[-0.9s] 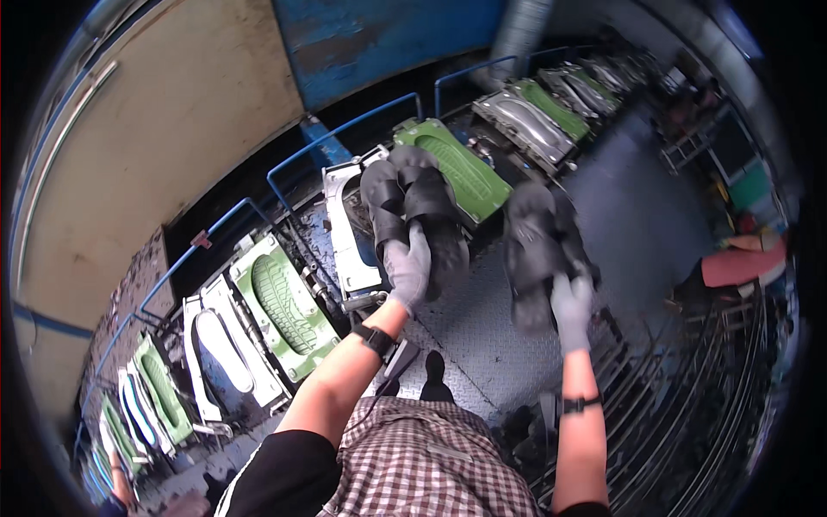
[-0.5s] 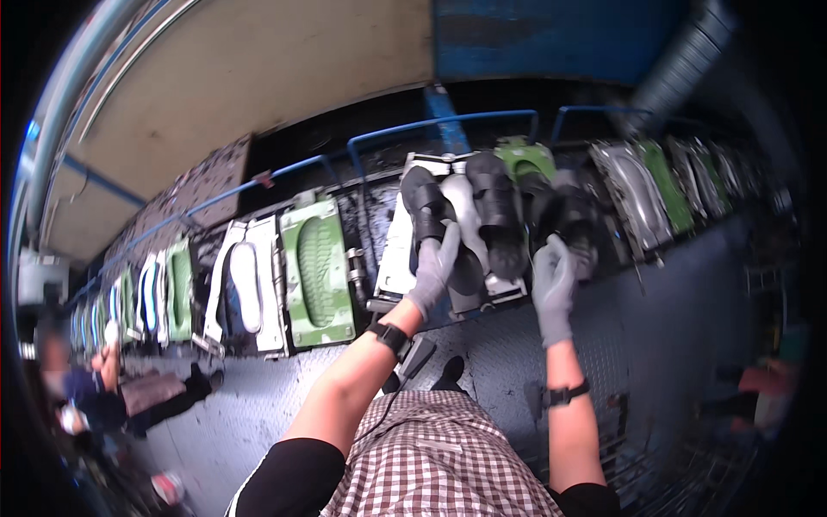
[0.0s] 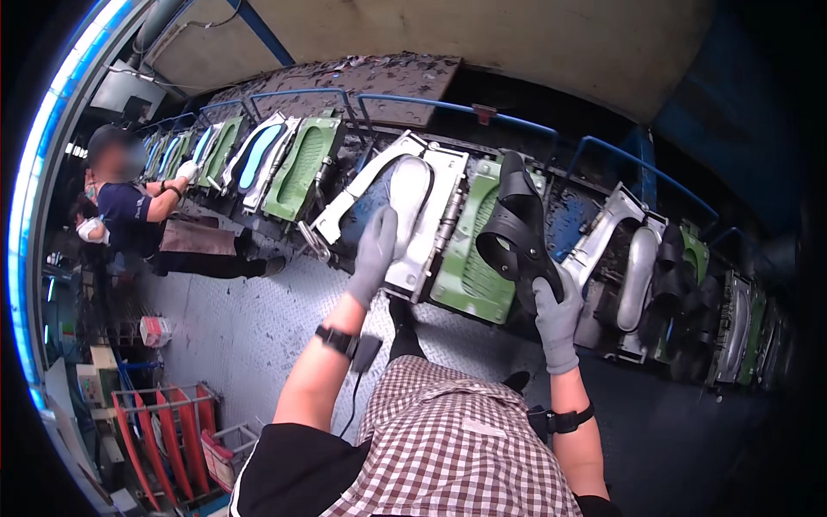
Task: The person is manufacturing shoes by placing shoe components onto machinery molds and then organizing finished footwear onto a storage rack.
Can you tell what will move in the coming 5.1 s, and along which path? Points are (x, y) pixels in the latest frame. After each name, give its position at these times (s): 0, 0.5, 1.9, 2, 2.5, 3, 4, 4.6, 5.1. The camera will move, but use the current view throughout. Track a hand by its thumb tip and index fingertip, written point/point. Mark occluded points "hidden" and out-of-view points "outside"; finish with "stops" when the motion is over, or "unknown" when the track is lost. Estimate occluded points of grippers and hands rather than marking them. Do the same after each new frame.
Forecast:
black sandal upper with blue insole: (519, 226) (441, 140) (414, 205) (407, 201) (415, 200) stops
black sandal upper with blue insole: (664, 278) (664, 278) hidden hidden (665, 280) (671, 241) (628, 291) (650, 272) (650, 272)
black sandal upper with blue insole: hidden hidden hidden hidden (687, 307) (687, 307) (687, 307) (687, 307) (713, 311)
black sandal upper with blue insole: hidden hidden hidden hidden (703, 325) (703, 325) (703, 325) (713, 317) (761, 335)
silver shoe last: (407, 204) (416, 229) hidden hidden hidden hidden hidden hidden hidden
silver shoe last: (636, 278) (636, 278) (636, 278) (636, 278) (636, 278) (615, 297) hidden hidden hidden
hinged silver mold frame: (591, 243) (591, 243) (591, 243) (591, 243) (591, 243) (591, 243) (591, 243) (619, 238) (622, 251)
left hand: (402, 216)/(405, 214) (411, 197)/(425, 208) (422, 192)/(410, 176) (412, 205)/(405, 190) (610, 281)/(605, 261) (625, 285)/(616, 278) (630, 276)/(622, 276) (646, 229)/(639, 207) (707, 310)/(714, 282)
right hand: (542, 284)/(547, 261) (454, 199)/(462, 177) (432, 237)/(449, 218) (451, 240)/(468, 225) (647, 314)/(663, 326) (653, 275)/(656, 259) (631, 304)/(641, 287) (692, 339)/(717, 324) (756, 353)/(766, 345)

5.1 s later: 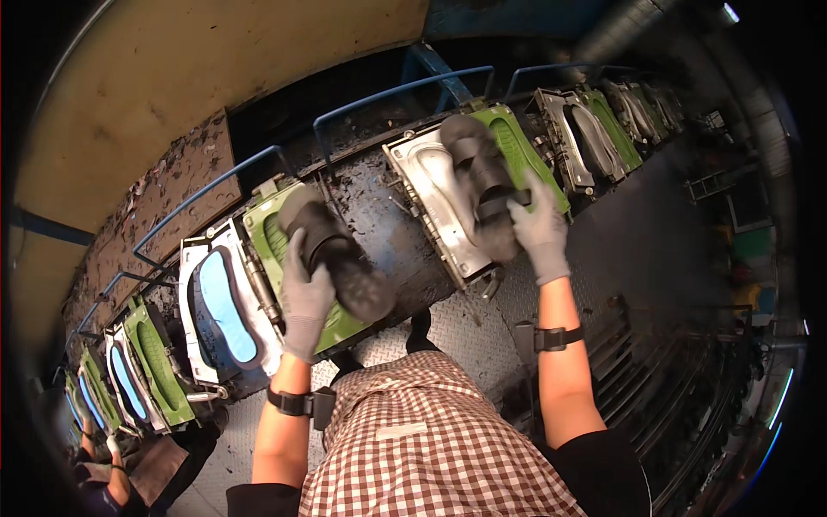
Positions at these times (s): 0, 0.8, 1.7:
black sandal upper with blue insole: (332, 256) (527, 202) (429, 185)
black sandal upper with blue insole: (481, 181) (552, 131) (552, 131)
silver shoe last: (446, 191) (446, 191) (454, 235)
hinged silver mold frame: (424, 207) (367, 216) (376, 225)
left hand: (318, 266)/(300, 230) (401, 306)/(399, 302) (413, 245)/(424, 246)
right hand: (508, 200)/(522, 172) (548, 233)/(540, 219) (448, 232)/(441, 224)

